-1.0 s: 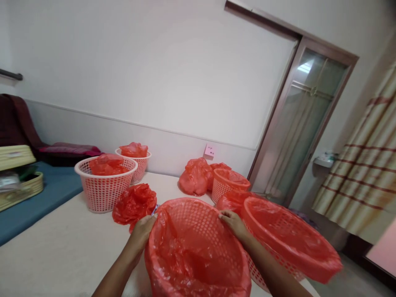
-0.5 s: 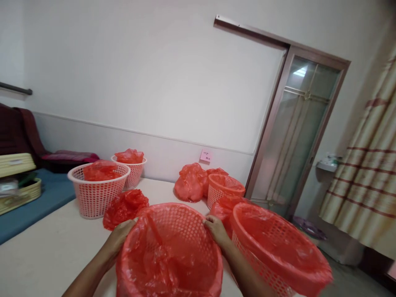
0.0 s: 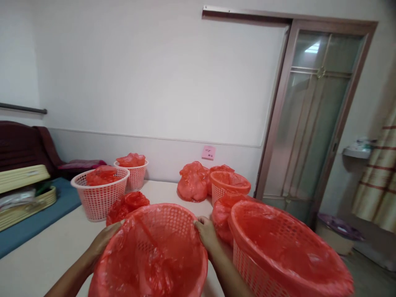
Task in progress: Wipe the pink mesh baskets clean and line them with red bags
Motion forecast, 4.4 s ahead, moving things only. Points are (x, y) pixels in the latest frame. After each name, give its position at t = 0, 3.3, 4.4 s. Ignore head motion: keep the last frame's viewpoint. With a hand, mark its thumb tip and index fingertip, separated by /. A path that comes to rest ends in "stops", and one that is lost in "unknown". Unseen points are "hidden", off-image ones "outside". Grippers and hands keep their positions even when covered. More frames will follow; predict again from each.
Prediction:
right hand: (195, 222)/(196, 226) (196, 253)/(197, 256) (202, 256)/(204, 258)

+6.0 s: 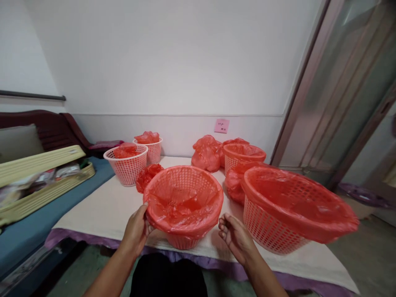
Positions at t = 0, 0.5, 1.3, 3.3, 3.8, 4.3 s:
left hand: (150, 204)/(154, 204) (151, 208)/(156, 206) (160, 221)/(166, 228) (170, 221)/(170, 221) (166, 235)/(170, 240) (178, 243)/(182, 247)
right hand: (224, 213)/(222, 218) (217, 214)/(216, 217) (172, 254)/(173, 224) unknown

